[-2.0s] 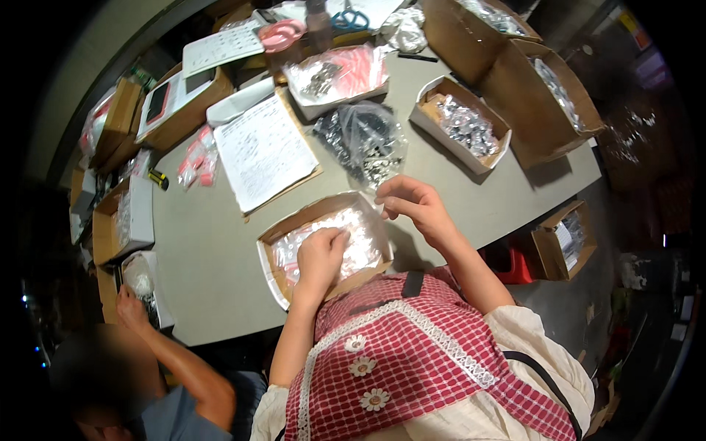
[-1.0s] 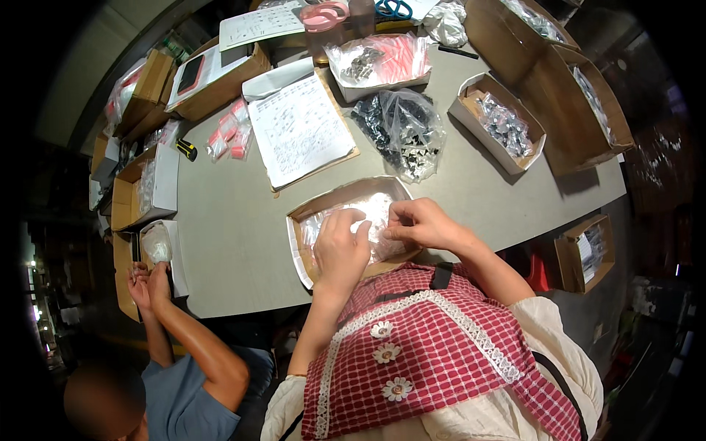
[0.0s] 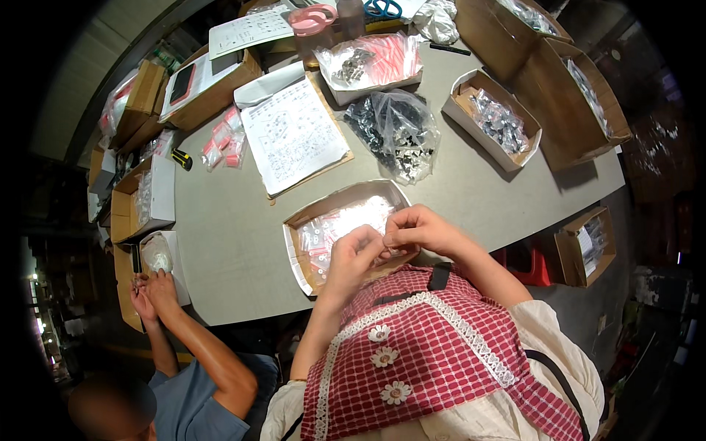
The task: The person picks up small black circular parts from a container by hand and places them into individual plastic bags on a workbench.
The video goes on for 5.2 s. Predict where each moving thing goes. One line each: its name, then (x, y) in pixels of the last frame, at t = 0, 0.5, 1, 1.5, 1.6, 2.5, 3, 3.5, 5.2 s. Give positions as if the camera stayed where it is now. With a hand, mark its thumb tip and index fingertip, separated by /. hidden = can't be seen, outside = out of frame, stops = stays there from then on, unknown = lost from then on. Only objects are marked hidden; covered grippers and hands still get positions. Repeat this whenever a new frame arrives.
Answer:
small clear zip bag: (385, 251) (383, 230) (381, 227) (387, 225) (388, 222) (391, 226) (387, 226) (386, 226) (389, 242)
left hand: (384, 240)/(382, 249) (387, 237)/(379, 212) (385, 236)/(379, 208) (388, 233)/(378, 211) (389, 233)/(379, 210) (398, 234)/(388, 211) (396, 234)/(386, 211) (392, 234)/(381, 212) (380, 227)/(385, 229)
right hand: (386, 241)/(398, 246) (392, 221)/(401, 226) (387, 218)/(396, 226) (421, 172)/(422, 164) (416, 175)/(417, 167) (409, 209)/(400, 210) (407, 198)/(398, 196) (423, 195)/(425, 192) (398, 226)/(395, 230)

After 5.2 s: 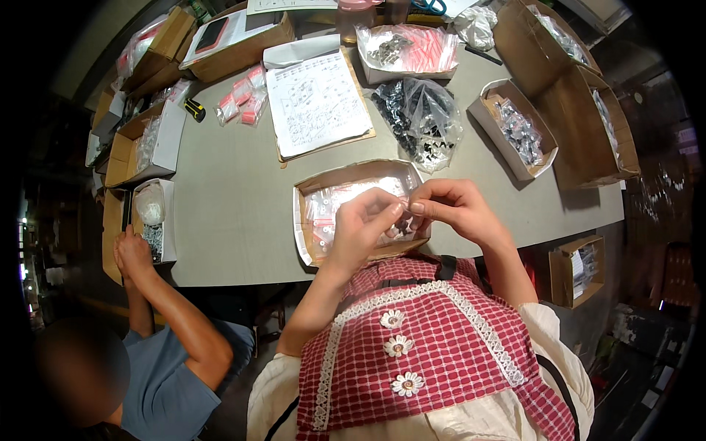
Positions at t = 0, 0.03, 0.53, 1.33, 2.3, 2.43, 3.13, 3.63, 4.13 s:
small clear zip bag: hidden hidden hidden (392, 213) (393, 227) (393, 227) (402, 212) (405, 215) (404, 205)
left hand: (398, 205)/(402, 208) (397, 205)/(401, 209) (396, 214)/(397, 219) (386, 210)/(381, 209) (385, 209)/(380, 205) (387, 211)/(383, 210) (399, 217)/(393, 195) (402, 216)/(399, 193) (409, 218)/(401, 194)
right hand: (417, 206)/(412, 211) (416, 206)/(412, 211) (405, 216)/(409, 222) (440, 196)/(434, 189) (401, 221)/(410, 222) (400, 223)/(410, 223) (408, 206)/(414, 210) (407, 198)/(411, 205) (423, 162)/(425, 147)

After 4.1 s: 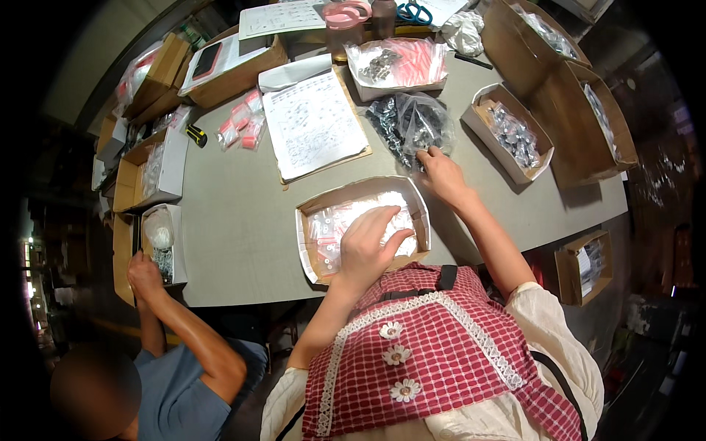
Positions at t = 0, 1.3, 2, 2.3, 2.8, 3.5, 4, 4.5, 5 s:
small clear zip bag: (403, 220) (403, 227) (399, 235) (402, 232) (402, 234) (402, 236) (403, 244) (485, 147) hidden
left hand: (408, 233)/(398, 210) (405, 232)/(394, 209) (393, 234)/(396, 210) (396, 234)/(398, 209) (398, 232)/(398, 203) (399, 215)/(401, 223) (397, 227)/(399, 237) (389, 215)/(375, 215) (379, 219)/(376, 221)
right hand: (421, 175)/(422, 160) (422, 222)/(406, 200) (403, 232)/(401, 219) (406, 220)/(406, 211) (410, 224)/(408, 214) (412, 222)/(410, 215) (407, 230)/(406, 230) (479, 169)/(473, 171) (415, 209)/(410, 198)

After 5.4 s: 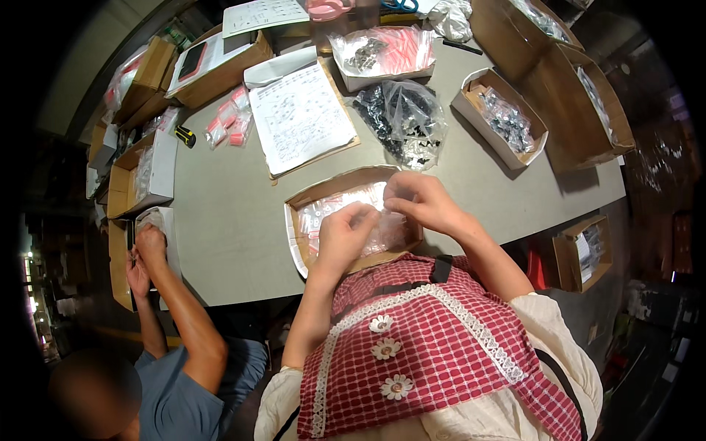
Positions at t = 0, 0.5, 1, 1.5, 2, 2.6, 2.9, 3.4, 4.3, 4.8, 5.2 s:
small clear zip bag: (385, 225) (377, 227) (380, 231) (387, 239) (394, 224) (385, 206) (386, 207) (387, 212) stops
left hand: (379, 217)/(376, 215) (367, 203)/(368, 205) (369, 209)/(360, 207) (383, 225)/(382, 228) (393, 224)/(385, 213) (386, 214)/(380, 196) (388, 215)/(380, 199) (389, 218)/(381, 202) (391, 218)/(386, 200) stops
right hand: (388, 207)/(388, 197) (386, 210)/(385, 206) (389, 218)/(396, 219) (390, 233)/(397, 236) (404, 209)/(413, 207) (419, 162)/(424, 158) (408, 164)/(408, 140) (437, 151)/(426, 147) (409, 212)/(390, 196) (432, 161)/(429, 155) (424, 176)/(421, 167)

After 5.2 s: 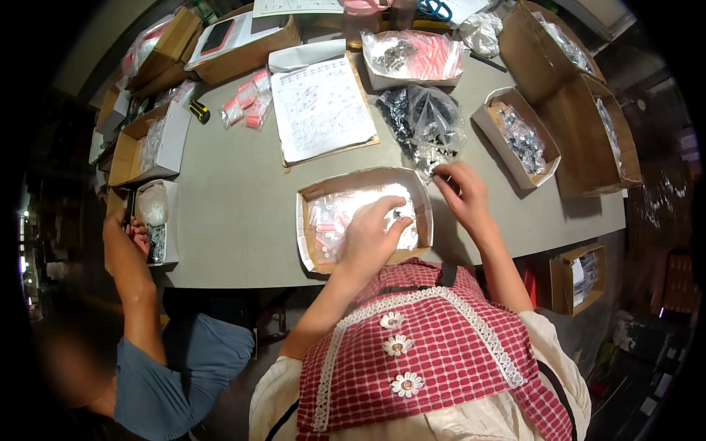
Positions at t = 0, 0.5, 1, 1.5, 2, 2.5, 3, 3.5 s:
small clear zip bag: (402, 216) (404, 224) (407, 228) (406, 237) hidden hidden hidden hidden
left hand: (407, 221)/(400, 203) (399, 225)/(401, 199) (401, 209)/(405, 212) (404, 219)/(402, 224) (401, 214)/(392, 210) (386, 217)/(383, 222) (370, 208)/(372, 201) (398, 210)/(393, 206)
right hand: (439, 183)/(437, 174) (421, 213)/(414, 205) (420, 216)/(419, 214) (411, 225)/(412, 229) (471, 187)/(467, 190) (427, 203)/(421, 190) (404, 207)/(405, 208) (411, 214)/(419, 217)

